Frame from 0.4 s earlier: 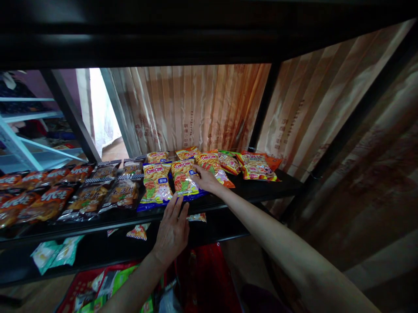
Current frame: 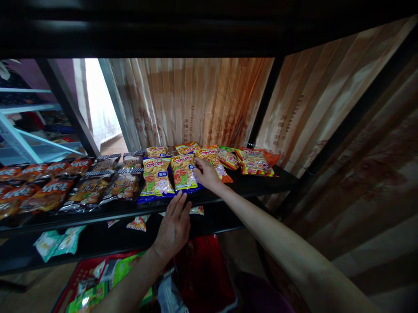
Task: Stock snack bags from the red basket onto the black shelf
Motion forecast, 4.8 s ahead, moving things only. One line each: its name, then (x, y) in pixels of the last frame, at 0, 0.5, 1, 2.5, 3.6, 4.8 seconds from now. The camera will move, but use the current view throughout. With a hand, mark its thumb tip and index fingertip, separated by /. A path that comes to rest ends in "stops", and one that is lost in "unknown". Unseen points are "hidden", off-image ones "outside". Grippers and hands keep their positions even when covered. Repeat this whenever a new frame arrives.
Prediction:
yellow snack bag with blue edges: (185, 173) (186, 174) (186, 174) (192, 170) (189, 172) (194, 173)
left hand: (185, 219)/(193, 206) (163, 312)/(178, 301) (173, 172)/(178, 166) unknown
right hand: (195, 169)/(193, 159) (205, 246)/(201, 239) (209, 176)/(205, 170) (202, 156)/(201, 151) (216, 161)/(219, 152) unknown

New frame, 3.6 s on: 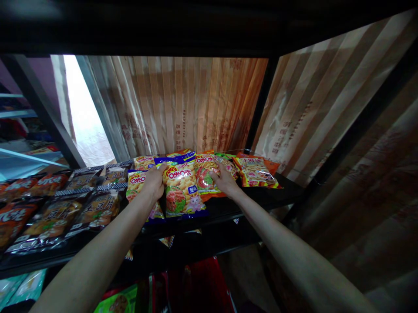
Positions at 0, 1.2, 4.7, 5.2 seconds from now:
yellow snack bag with blue edges: (182, 185) (187, 187) (191, 189) (191, 186)
yellow snack bag with orange edges: (209, 175) (221, 179) stops

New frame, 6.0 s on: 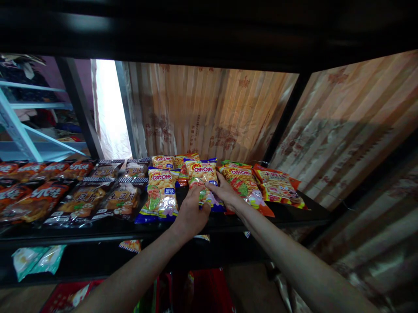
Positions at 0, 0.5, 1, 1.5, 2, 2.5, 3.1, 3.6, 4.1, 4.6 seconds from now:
yellow snack bag with blue edges: (203, 183) (197, 182) (196, 184) (197, 187) (198, 190) (196, 189) (195, 189) (199, 191) stops
left hand: (207, 203)/(208, 188) (206, 209)/(206, 195) (181, 199)/(182, 187) (172, 201)/(169, 187) (172, 198)/(168, 185) (172, 198)/(168, 185) (173, 199)/(168, 186) (222, 247)/(230, 234) (243, 270)/(248, 256) (239, 240)/(240, 226)
right hand: (205, 182)/(211, 170) (200, 179)/(204, 170) (199, 180)/(200, 176) (201, 184)/(200, 180) (203, 186)/(201, 181) (201, 185)/(199, 180) (205, 187)/(208, 177) (258, 203)/(259, 192) (252, 205)/(254, 203) (261, 205)/(267, 205)

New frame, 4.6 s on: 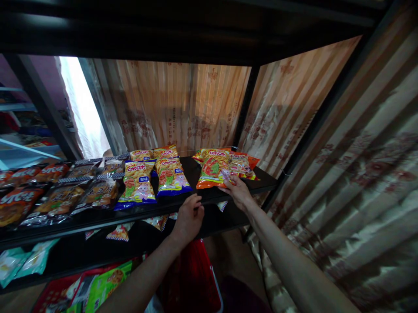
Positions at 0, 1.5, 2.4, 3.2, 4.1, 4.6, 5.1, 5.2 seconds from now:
yellow snack bag with orange edges: (215, 169) (202, 225) (201, 212) (204, 207) (209, 182) (207, 167) (199, 143) (197, 144)
yellow snack bag with green edges: (206, 154) (206, 154) (208, 157) (210, 158) (216, 160) stops
left hand: (201, 207)/(203, 198) (201, 246)/(193, 226) (198, 223)/(194, 211) (201, 218)/(197, 207) (205, 189)/(203, 185) (207, 172)/(202, 168) (199, 184)/(193, 177) (200, 192)/(197, 184)
right hand: (222, 180)/(227, 180) (225, 194)/(220, 185) (214, 165)/(210, 162) (219, 166)/(214, 162) (211, 167)/(208, 165) (219, 178)/(217, 171) (203, 149)/(205, 145) (201, 149)/(204, 145)

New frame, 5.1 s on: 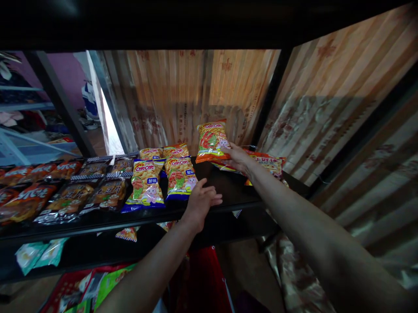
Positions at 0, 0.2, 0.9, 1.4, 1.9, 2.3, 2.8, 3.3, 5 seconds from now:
yellow snack bag with orange edges: (213, 142) (210, 143) (213, 145) (209, 140) (217, 137) (220, 150) (220, 162) (196, 153) (221, 160)
yellow snack bag with green edges: (229, 164) (229, 164) (229, 164) (229, 164) (229, 164) (229, 164) (229, 164) (229, 159) (240, 156)
left hand: (215, 191)/(206, 181) (216, 200)/(212, 190) (219, 163)/(210, 155) (209, 153)/(202, 146) (214, 159)/(209, 150) (223, 148)/(216, 145) (219, 156)/(210, 152) (187, 143)/(190, 141) (216, 145)/(211, 146)
right hand: (218, 149)/(221, 144) (215, 149)/(218, 144) (223, 153)/(223, 147) (220, 150)/(220, 144) (232, 153)/(230, 145) (241, 164)/(238, 154) (247, 185)/(241, 168) (225, 164)/(222, 150) (233, 155)/(234, 153)

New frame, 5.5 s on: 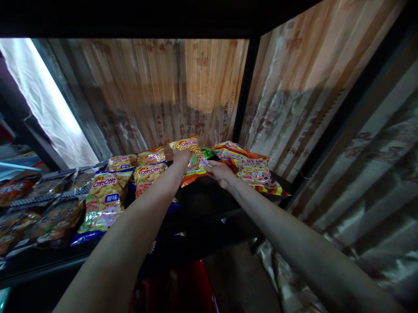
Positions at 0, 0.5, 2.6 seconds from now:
yellow snack bag with orange edges: (191, 160) (184, 157) (180, 161)
left hand: (188, 141)/(183, 142) (199, 168)/(192, 162) (193, 172)/(192, 166)
right hand: (202, 166)/(202, 160) (196, 168)/(192, 162) (193, 164)/(191, 158)

